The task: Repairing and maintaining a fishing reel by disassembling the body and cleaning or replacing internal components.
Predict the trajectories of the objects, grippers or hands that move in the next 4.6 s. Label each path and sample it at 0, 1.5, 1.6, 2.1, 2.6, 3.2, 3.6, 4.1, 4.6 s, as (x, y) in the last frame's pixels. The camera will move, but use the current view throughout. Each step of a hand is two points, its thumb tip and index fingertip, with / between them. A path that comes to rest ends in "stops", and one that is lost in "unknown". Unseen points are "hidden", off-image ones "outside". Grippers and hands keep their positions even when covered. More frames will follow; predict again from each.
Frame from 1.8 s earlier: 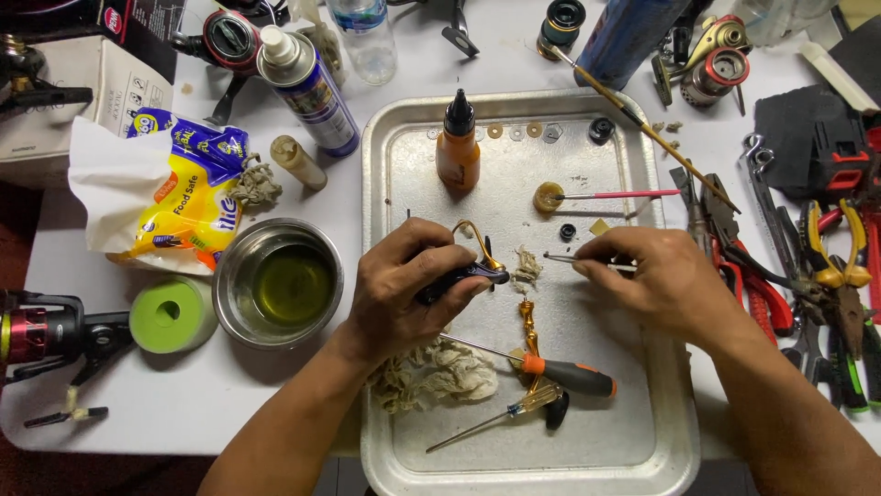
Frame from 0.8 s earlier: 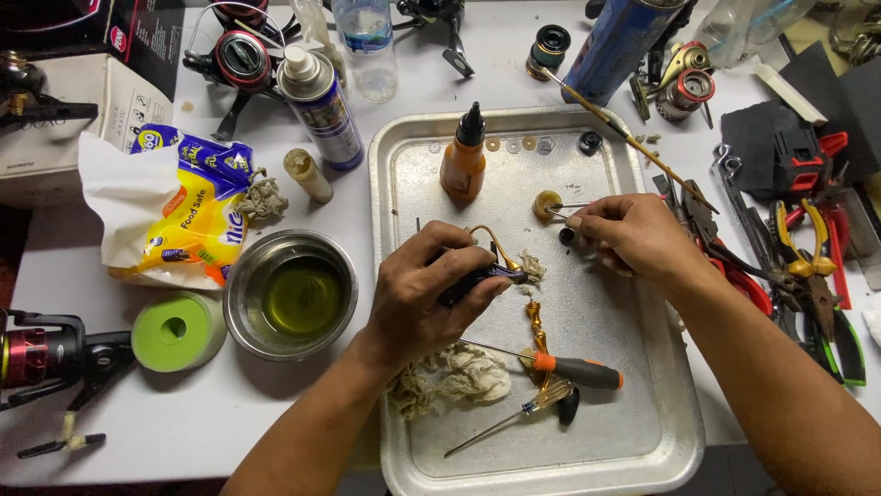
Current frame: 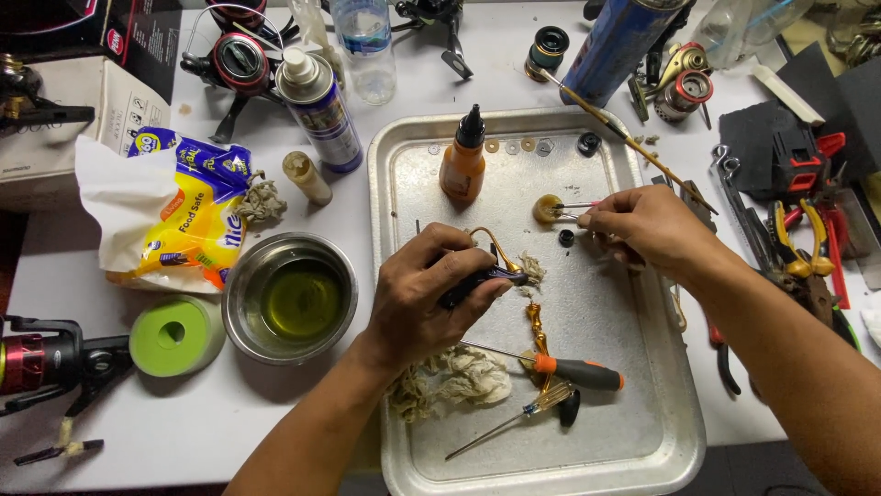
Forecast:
black fishing reel with gold bail: (475, 281) (477, 288) (476, 289) (476, 293) (475, 289) (471, 272) (466, 269) (475, 304) (482, 323)
metal tweezers: (581, 219) (542, 281) (542, 281) (534, 280) (551, 263) (585, 303) (595, 296) stops
orange and black screwdriver: (544, 364) (544, 364) (544, 364) (544, 364) (544, 364) (544, 364) (542, 358) (662, 277) (667, 276)
left hand: (504, 279)/(498, 261) (509, 300)/(492, 264) (513, 304)/(494, 268) (514, 305)/(495, 272) (514, 302)/(493, 267) (505, 278)/(484, 249) (502, 274)/(483, 245) (511, 330)/(509, 299) (520, 357)/(520, 323)
right hand: (587, 226)/(588, 230) (549, 287)/(542, 295) (549, 287)/(538, 293) (539, 283)/(541, 299) (562, 271)/(557, 282) (575, 319)/(574, 285) (546, 378)/(556, 361) (674, 289)/(657, 259) (681, 290)/(659, 252)

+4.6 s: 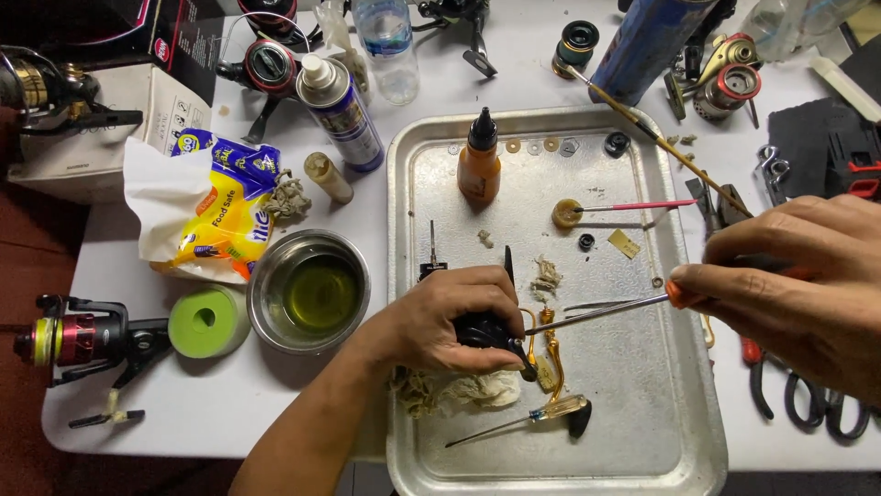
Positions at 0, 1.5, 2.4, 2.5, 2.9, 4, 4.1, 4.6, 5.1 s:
orange and black screwdriver: (672, 295) (662, 304) (668, 331) stops
left hand: (518, 367)/(520, 333) (515, 357)/(522, 330) (517, 353)/(521, 329) (518, 356)/(523, 328) (518, 356)/(522, 330) (521, 353)/(523, 324) stops
right hand: (690, 309)/(667, 268) (670, 319)/(660, 285) (672, 342)/(670, 319) (669, 346)/(655, 314) (675, 352)/(676, 323) (672, 349)/(668, 321) (666, 354)/(651, 303) (662, 358)/(683, 322) (662, 345)/(692, 337)

